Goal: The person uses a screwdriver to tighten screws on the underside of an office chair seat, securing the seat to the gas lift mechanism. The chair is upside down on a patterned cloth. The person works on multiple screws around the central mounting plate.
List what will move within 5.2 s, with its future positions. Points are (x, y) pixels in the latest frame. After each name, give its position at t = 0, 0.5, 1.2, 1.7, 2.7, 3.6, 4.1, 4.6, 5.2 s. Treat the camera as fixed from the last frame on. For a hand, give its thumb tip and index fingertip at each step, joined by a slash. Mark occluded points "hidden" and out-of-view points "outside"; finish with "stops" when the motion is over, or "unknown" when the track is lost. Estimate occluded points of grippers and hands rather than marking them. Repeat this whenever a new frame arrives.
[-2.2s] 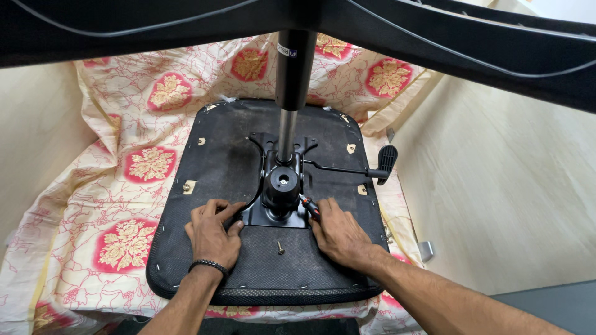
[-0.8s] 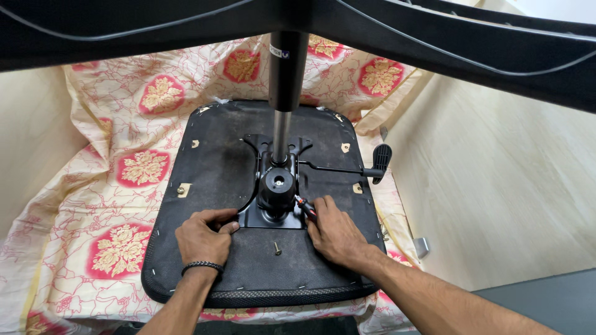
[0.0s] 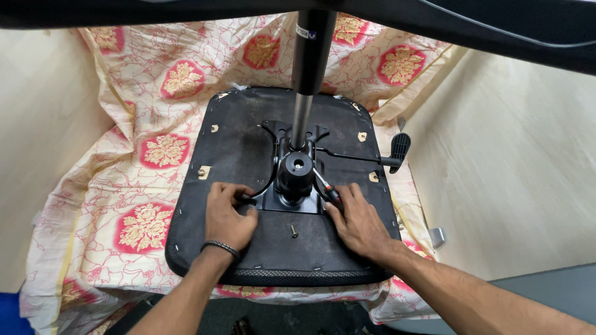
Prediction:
screwdriver with red and black handle: (329, 188) (335, 204) (317, 229) (285, 211) (265, 169) (255, 168) (250, 167) (244, 170) (237, 174)
small brass-colored screw: (293, 231) hidden hidden (254, 202) (253, 202) (248, 201) (249, 201) (250, 197) (253, 195)
left hand: (251, 207)/(249, 191) (290, 235)/(290, 233) (247, 196)/(245, 194) (251, 199)/(249, 196) (253, 204)/(245, 188) (247, 204)/(244, 193) (249, 204)/(245, 195) (248, 204)/(245, 192) (248, 201)/(247, 190)
right hand: (328, 205)/(336, 192) (336, 225)/(344, 215) (325, 250)/(328, 232) (304, 225)/(303, 206) (282, 165)/(272, 164) (265, 164)/(263, 165) (259, 157)/(260, 162) (222, 181)/(242, 158) (251, 161)/(253, 162)

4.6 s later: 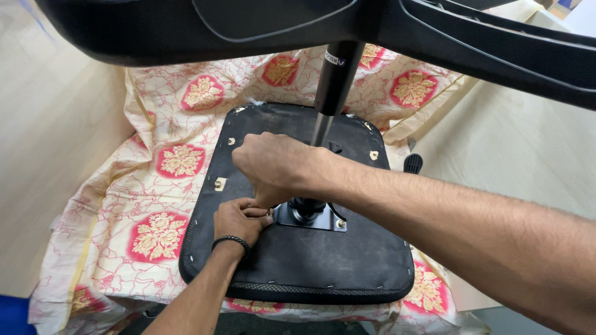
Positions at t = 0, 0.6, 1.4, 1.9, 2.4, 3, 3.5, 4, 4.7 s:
screwdriver with red and black handle: (275, 190) (270, 195) (274, 194) (260, 205) (263, 201) (266, 201) (258, 200) stops
right hand: (252, 200)/(273, 177) (284, 181)/(287, 184) (279, 188)/(279, 181) (270, 187)/(287, 186) (272, 185)/(287, 184) (272, 186)/(294, 176) (255, 187)/(278, 184) (247, 205)/(262, 194) (249, 188)/(270, 180)

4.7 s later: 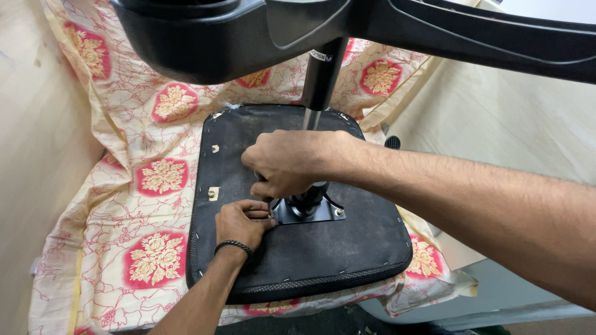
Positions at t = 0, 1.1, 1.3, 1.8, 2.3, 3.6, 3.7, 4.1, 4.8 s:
right hand: (259, 189)/(276, 178) (262, 176)/(291, 173) (268, 164)/(291, 173) (268, 191)/(287, 180) (274, 182)/(299, 177) (258, 194)/(272, 180) (254, 184)/(267, 181) (276, 194)/(276, 188) (271, 177)/(282, 185)

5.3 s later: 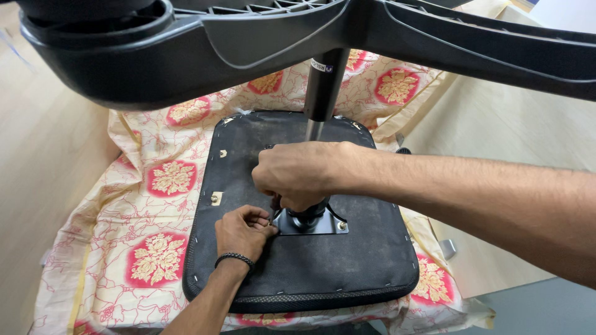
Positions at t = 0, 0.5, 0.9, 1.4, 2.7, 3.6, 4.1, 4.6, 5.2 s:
left hand: (274, 229)/(268, 218) (267, 232)/(266, 223) (269, 229)/(263, 219) (270, 228)/(266, 221) (275, 227)/(269, 219) (277, 220)/(270, 219) (280, 217)/(274, 216) (277, 208)/(273, 205) (279, 205)/(277, 198)
right hand: (287, 195)/(293, 195) (278, 192)/(292, 194) (283, 195)/(286, 194) (287, 197)/(304, 200) (267, 195)/(280, 193) (272, 192)/(286, 195) (278, 193)/(293, 187) (279, 192)/(280, 182) (274, 203)/(278, 178)

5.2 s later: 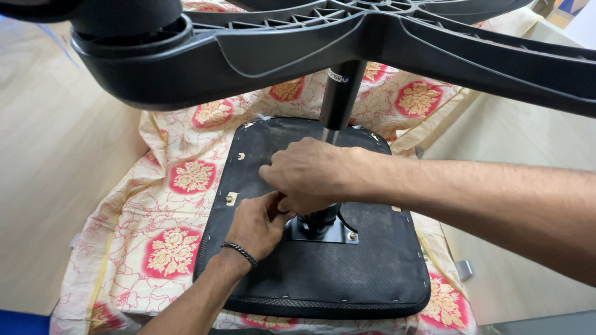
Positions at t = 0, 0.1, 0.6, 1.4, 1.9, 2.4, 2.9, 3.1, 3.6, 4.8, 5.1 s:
screwdriver with red and black handle: (279, 200) (281, 202) (287, 193) (272, 203) (271, 205) (269, 208) (268, 211) (275, 210) hidden (282, 199) (277, 203)
right hand: (284, 208)/(290, 183) (285, 204)/(294, 187) (289, 204)/(292, 183) (285, 203)/(294, 193) (283, 208)/(301, 191) (275, 201)/(288, 199) (275, 214)/(296, 200) (270, 193)/(293, 196) (272, 208)/(294, 199) (290, 200)/(300, 187) (269, 199)/(299, 199)

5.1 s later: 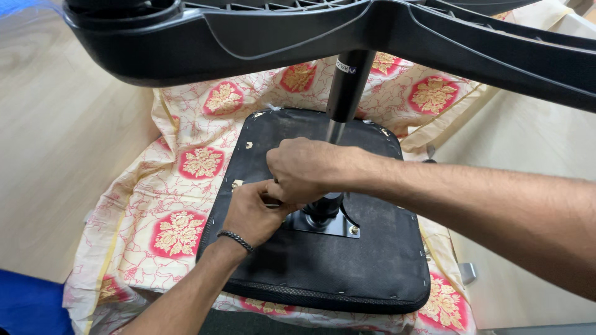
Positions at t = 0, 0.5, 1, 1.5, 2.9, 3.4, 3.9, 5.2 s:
right hand: (272, 187)/(302, 189) (287, 205)/(299, 193) (295, 191)/(300, 177) (285, 202)/(299, 189) (270, 194)/(302, 186) (271, 188)/(305, 189) (282, 193)/(304, 190) (293, 198)/(315, 191)

